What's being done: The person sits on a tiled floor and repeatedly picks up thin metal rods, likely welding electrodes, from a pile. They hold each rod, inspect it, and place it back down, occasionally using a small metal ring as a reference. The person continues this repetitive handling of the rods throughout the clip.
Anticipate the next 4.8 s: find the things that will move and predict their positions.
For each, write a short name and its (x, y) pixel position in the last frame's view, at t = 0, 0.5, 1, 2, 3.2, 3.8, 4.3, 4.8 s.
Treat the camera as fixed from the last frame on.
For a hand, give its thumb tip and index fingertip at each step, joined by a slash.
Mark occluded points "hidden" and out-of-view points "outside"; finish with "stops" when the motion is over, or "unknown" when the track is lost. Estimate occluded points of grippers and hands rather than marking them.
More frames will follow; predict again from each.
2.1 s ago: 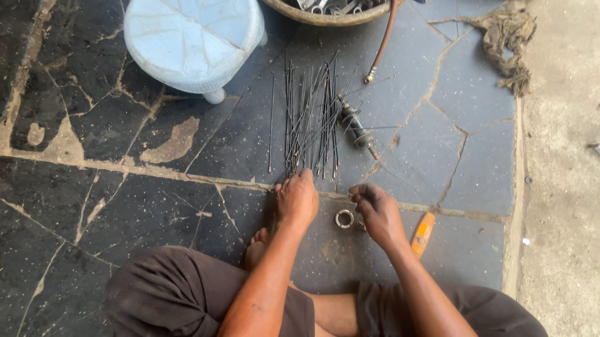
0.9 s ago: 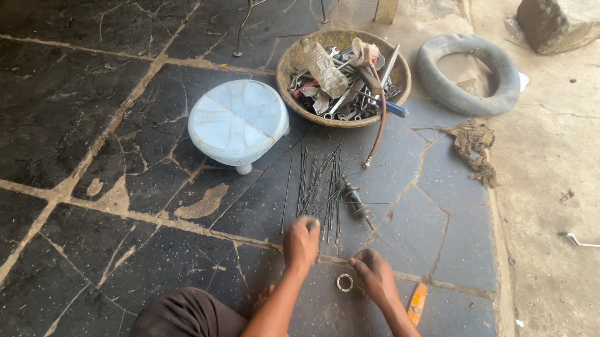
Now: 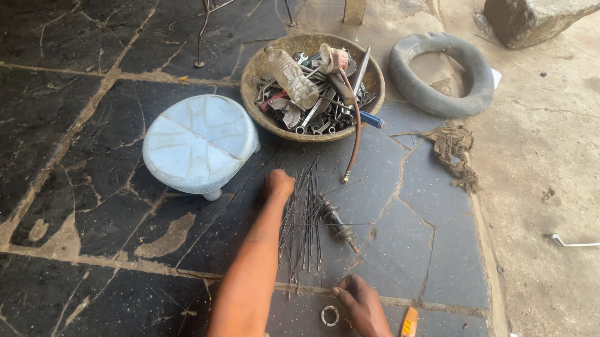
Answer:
small bunch of thin metal spokes: hidden hidden (289, 203) (247, 204) (309, 302) (309, 302) (305, 299) (301, 298)
left hand: (289, 179)/(285, 178) (303, 177)/(293, 177) (306, 180)/(299, 183) (242, 177)/(247, 175) (352, 294)/(345, 289) stops
right hand: (336, 291)/(342, 292) (333, 296)/(338, 298) (331, 300)/(338, 301) (369, 274)/(366, 271) (380, 285)/(376, 280) (381, 284)/(378, 277) (376, 282)/(371, 293) (373, 283)/(367, 290)

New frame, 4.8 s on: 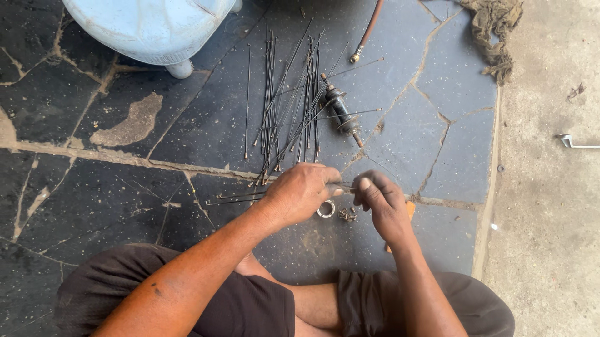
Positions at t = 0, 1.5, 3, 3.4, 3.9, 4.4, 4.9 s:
small bunch of thin metal spokes: (283, 193) (236, 122) (272, 203) (271, 202) (271, 200) (265, 206) (261, 203)
left hand: (339, 192)/(336, 183) (236, 78)/(240, 69) (328, 195)/(328, 201) (328, 192)/(328, 197) (325, 191)/(323, 193) (321, 198)/(318, 198) (320, 195)/(316, 195)
right hand: (363, 180)/(355, 186) (345, 184)/(345, 180) (351, 184)/(347, 181) (350, 184)/(345, 183) (345, 186)/(341, 185) (339, 184)/(338, 197) (336, 186)/(332, 193)

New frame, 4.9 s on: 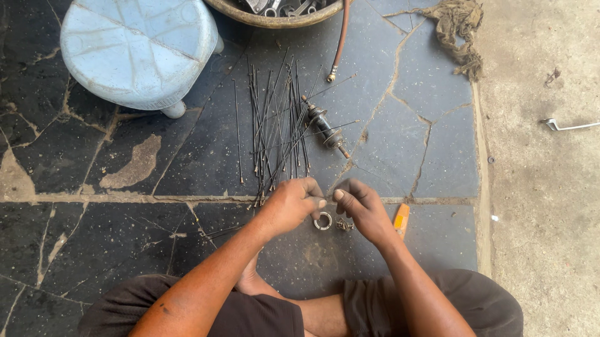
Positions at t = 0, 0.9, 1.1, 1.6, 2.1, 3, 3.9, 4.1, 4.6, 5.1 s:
small bunch of thin metal spokes: (268, 217) (270, 219) (269, 220) (259, 163) (223, 130) (248, 161) (259, 186) (263, 195) (265, 198) (270, 194)
left hand: (322, 202)/(319, 203) (323, 205)/(319, 204) (324, 206)/(320, 205) (287, 148)/(287, 140) (185, 107)/(179, 102) (280, 142)/(280, 136) (311, 183)/(311, 177) (313, 195)/(313, 189) stops
right hand: (337, 192)/(336, 199) (341, 187)/(335, 202) (338, 192)/(334, 204) (345, 204)/(346, 203) (341, 219)/(343, 219) (341, 218)/(342, 216) (337, 195)/(335, 190) (336, 196)/(332, 189) stops

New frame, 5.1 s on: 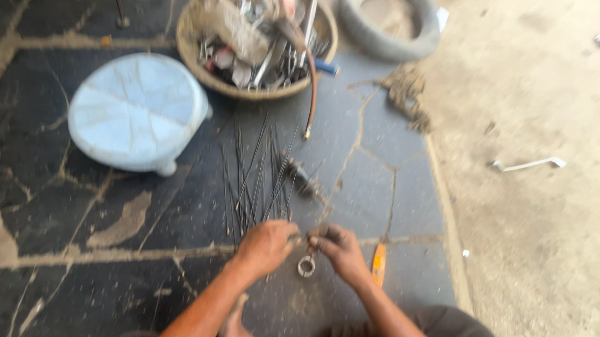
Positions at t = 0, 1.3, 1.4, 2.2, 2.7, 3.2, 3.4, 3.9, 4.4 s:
left hand: (294, 242)/(294, 236) (301, 239)/(296, 238) (302, 240)/(297, 239) (269, 199)/(258, 170) (264, 194)/(256, 175) (272, 216)/(264, 200) (276, 231)/(269, 222) (287, 239)/(287, 229) (270, 216)/(273, 200)
right hand: (314, 240)/(311, 237) (309, 229)/(309, 242) (310, 233)/(310, 236) (359, 208)/(351, 223) (324, 248)/(321, 241) (323, 247)/(330, 244) (324, 243)/(330, 239) (320, 246)/(325, 241) (318, 249)/(322, 241)

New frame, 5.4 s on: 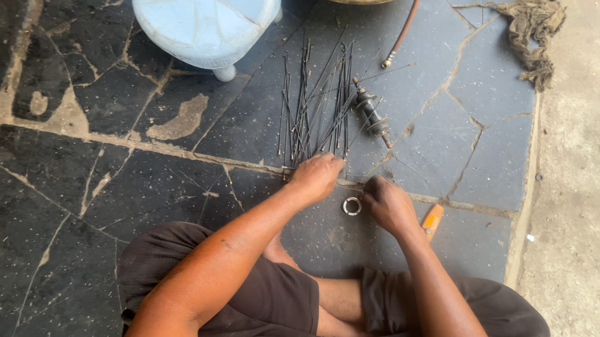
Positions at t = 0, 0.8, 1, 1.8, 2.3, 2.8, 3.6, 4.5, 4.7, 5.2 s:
pile of thin metal spokes: (314, 110) (310, 112) (310, 111) (312, 108) (313, 110) (310, 112) (301, 112) stops
left hand: (331, 173)/(334, 170) (300, 133)/(297, 111) (309, 141)/(296, 125) (321, 175)/(325, 140) (315, 136)/(315, 124) (314, 140)/(320, 129) (282, 129)/(284, 120) (306, 154)/(299, 151) (294, 143)/(289, 142) (290, 139)/(308, 125)

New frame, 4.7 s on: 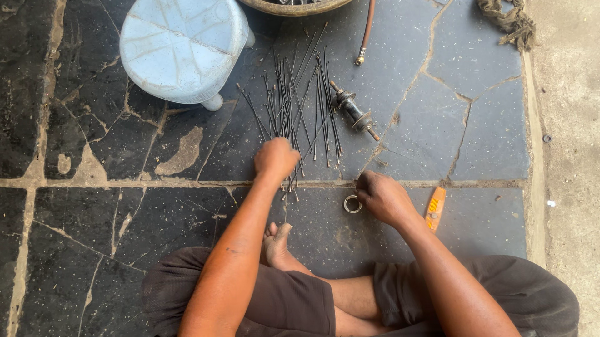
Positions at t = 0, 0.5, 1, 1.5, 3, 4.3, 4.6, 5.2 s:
left hand: (292, 152)/(288, 152) (287, 148)/(302, 132) (289, 148)/(292, 149) (291, 148)/(289, 149) (299, 147)/(299, 150) (297, 150)/(292, 146) (295, 143)/(296, 144) (313, 161)/(313, 162)
right hand: (359, 192)/(362, 186) (359, 192)/(362, 187) (360, 192)/(361, 186) (359, 192)/(361, 186) (359, 193)/(362, 187) (381, 170)/(386, 170) (378, 171)/(385, 171) (375, 173)/(382, 171)

